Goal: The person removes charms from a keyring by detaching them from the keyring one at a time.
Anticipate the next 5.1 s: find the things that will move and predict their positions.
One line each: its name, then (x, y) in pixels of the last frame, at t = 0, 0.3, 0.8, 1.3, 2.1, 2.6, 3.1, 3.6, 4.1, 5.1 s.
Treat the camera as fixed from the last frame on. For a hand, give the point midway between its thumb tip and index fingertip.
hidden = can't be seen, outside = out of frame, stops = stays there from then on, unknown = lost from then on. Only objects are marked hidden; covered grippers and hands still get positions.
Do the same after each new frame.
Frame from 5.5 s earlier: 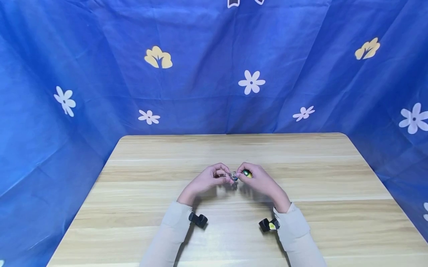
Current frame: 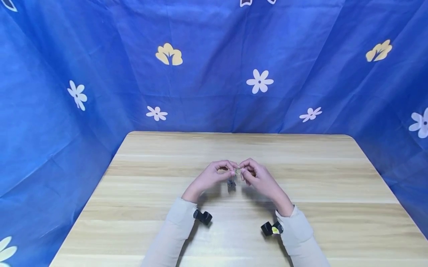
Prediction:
keyring with silver key and blue charm: (233, 178) (231, 179) (229, 176) (227, 173) (228, 169) (227, 170) (229, 174) (228, 174) (229, 173) (225, 175)

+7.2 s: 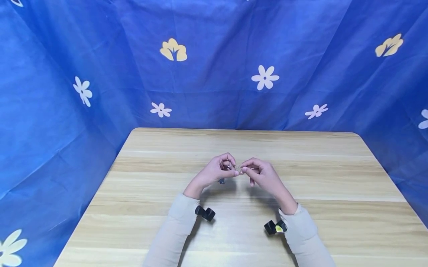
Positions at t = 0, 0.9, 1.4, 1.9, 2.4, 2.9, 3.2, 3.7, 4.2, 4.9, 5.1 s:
yellow and green charm: hidden hidden hidden hidden hidden (244, 171) (248, 168) (254, 165) (253, 170) (256, 170) (257, 173)
right hand: (231, 169) (233, 166) (231, 168) (231, 168) (231, 168) (231, 169) (236, 165) (242, 161) (243, 161) (247, 163) (248, 164)

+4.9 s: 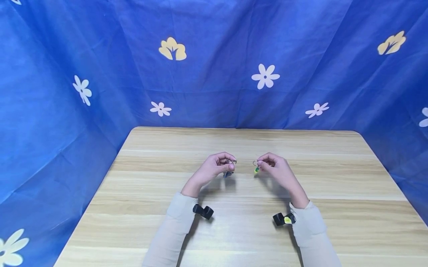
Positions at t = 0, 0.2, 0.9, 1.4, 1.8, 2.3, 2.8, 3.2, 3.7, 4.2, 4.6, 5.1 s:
right hand: (248, 163) (249, 164) (249, 162) (248, 160) (249, 159) (251, 161) (241, 164) (235, 168) (228, 174) (227, 177) (227, 177) (230, 174)

